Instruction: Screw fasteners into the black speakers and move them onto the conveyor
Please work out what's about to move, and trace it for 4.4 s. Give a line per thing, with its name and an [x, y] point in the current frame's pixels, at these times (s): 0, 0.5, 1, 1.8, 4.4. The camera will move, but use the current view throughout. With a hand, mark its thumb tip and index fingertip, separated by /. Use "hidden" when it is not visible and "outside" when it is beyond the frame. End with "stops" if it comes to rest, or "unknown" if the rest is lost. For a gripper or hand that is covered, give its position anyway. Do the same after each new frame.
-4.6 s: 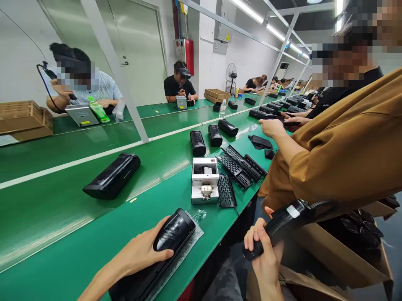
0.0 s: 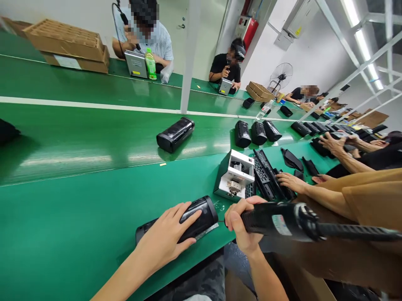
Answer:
black speaker: [178, 226] [190, 229] [179, 225] [178, 227] [187, 215]
left hand: [191, 237]/[202, 212] [202, 244]/[203, 217] [189, 224]/[200, 210] [189, 222]/[199, 210] [197, 220]/[203, 200]

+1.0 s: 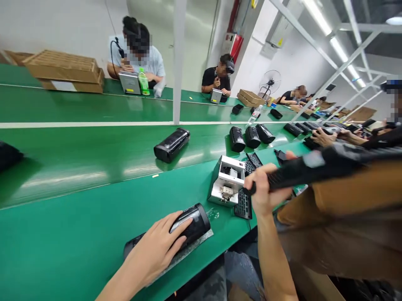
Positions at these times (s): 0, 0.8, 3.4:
black speaker: [168, 237] [168, 240] [177, 227]
left hand: [179, 235]/[190, 220] [179, 233]/[190, 219] [188, 231]/[194, 209]

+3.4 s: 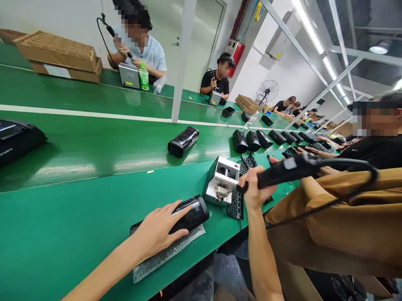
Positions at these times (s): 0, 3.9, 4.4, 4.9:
black corded electric screwdriver: hidden hidden [147, 285] [322, 208]
left hand: [181, 227]/[189, 206] [140, 235]/[149, 220] unknown

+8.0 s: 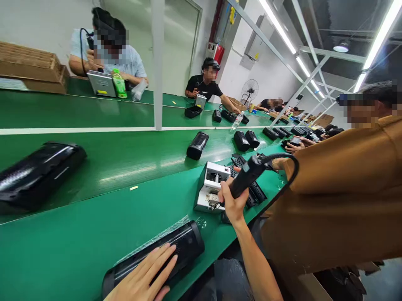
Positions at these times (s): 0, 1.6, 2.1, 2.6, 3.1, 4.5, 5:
black corded electric screwdriver: [244, 178] hidden [264, 176] [236, 185] [203, 203] hidden [287, 180]

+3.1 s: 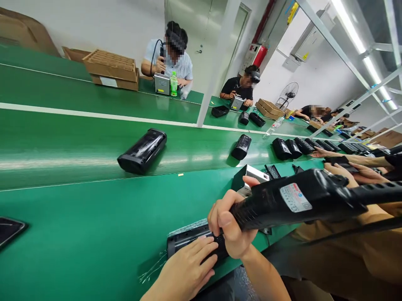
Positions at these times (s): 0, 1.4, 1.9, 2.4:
black corded electric screwdriver: [283, 203] hidden [365, 202] hidden

